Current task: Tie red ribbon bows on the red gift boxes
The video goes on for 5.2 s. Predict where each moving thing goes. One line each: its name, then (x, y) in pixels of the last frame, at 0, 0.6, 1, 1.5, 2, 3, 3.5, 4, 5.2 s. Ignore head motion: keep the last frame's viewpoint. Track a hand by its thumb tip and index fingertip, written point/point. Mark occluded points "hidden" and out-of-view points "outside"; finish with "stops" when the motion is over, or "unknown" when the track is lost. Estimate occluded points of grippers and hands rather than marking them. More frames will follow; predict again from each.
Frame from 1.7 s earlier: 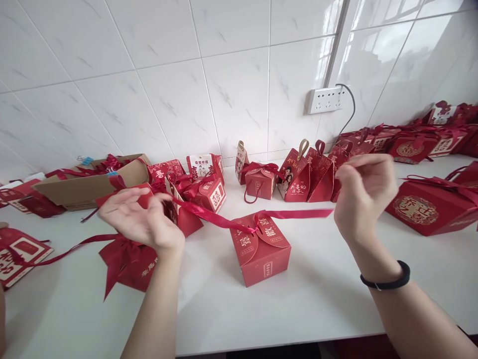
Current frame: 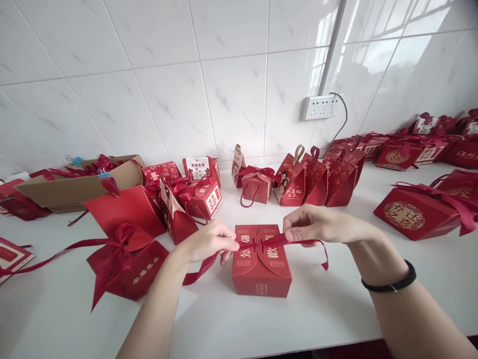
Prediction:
square red gift box with petal-fold top: (261, 261) (260, 259) (261, 264) (266, 266) (266, 267) (265, 267) (259, 269) (258, 270) (251, 258)
red satin ribbon: (258, 244) (240, 238) (240, 242) (250, 235) (247, 233) (247, 231) (250, 233) (251, 237) (239, 231)
left hand: (239, 248)/(221, 258) (232, 233)/(224, 243) (230, 245)/(229, 246) (251, 217)/(254, 224) (249, 239)/(251, 244) (246, 229)/(246, 229) (252, 232)/(246, 245) (253, 231)/(250, 247) (233, 221)/(230, 219)
right hand: (284, 240)/(295, 248) (247, 231)/(241, 237) (252, 234)/(245, 226) (255, 235)/(250, 243) (254, 228)/(252, 231) (247, 232)/(249, 234) (252, 233)/(255, 238) (256, 231)/(256, 230) (247, 241)/(255, 228)

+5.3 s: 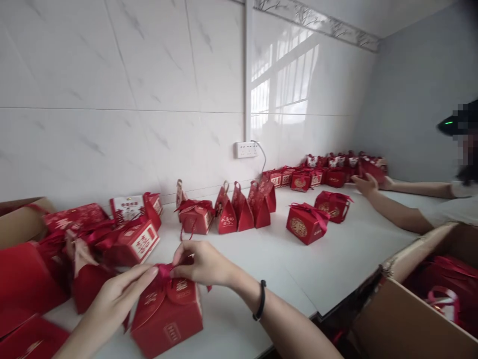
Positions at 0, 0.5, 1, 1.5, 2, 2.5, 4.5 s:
red satin ribbon: (164, 272) (163, 276) (163, 278) (164, 277) (161, 280) (163, 285) (166, 290)
left hand: (159, 272)/(159, 270) (158, 268)/(161, 278) (156, 267)/(160, 275) (155, 267)/(158, 273) (152, 269)/(157, 274) (144, 279)/(144, 289) (144, 284)/(140, 305)
right hand: (165, 281)/(174, 270) (172, 275)/(173, 273) (173, 278)/(175, 275) (178, 279)/(174, 278) (167, 287)/(165, 287) (176, 276)/(177, 282) unknown

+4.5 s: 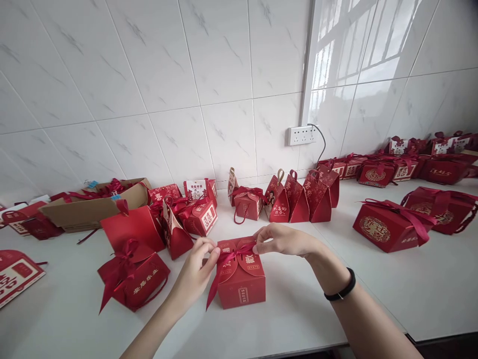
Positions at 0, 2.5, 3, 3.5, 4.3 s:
square red gift box with petal-fold top: (240, 274) (246, 220) (247, 220) (241, 221) (244, 224)
red satin ribbon: (235, 255) (243, 218) (244, 219) (240, 219) (241, 222)

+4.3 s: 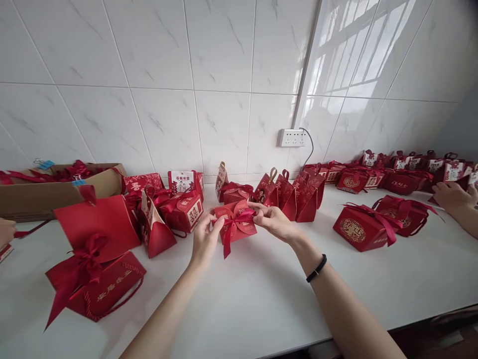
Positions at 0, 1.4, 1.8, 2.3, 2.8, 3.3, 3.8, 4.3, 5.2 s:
red satin ribbon: (232, 219) (238, 223) stops
left hand: (223, 218)/(219, 228) (229, 222)/(225, 228) stops
right hand: (251, 219)/(264, 226) (257, 214)/(259, 221) (254, 205)/(257, 215) (254, 235)/(248, 238) (257, 223)/(265, 241) (252, 229)/(253, 220) (259, 218)/(259, 222) (252, 222)/(251, 216) (249, 220)/(248, 224)

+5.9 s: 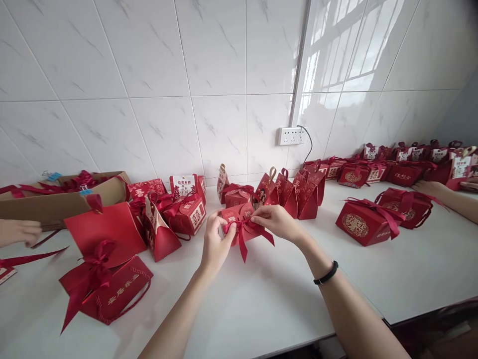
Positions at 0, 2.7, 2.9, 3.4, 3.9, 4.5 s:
left hand: (232, 224)/(228, 231) (235, 223)/(237, 217) (232, 226)/(246, 223) stops
right hand: (252, 218)/(251, 223) (247, 215)/(252, 212) (252, 211)/(255, 215) (253, 222)/(263, 238) (259, 254)/(267, 263) (252, 226)/(267, 234)

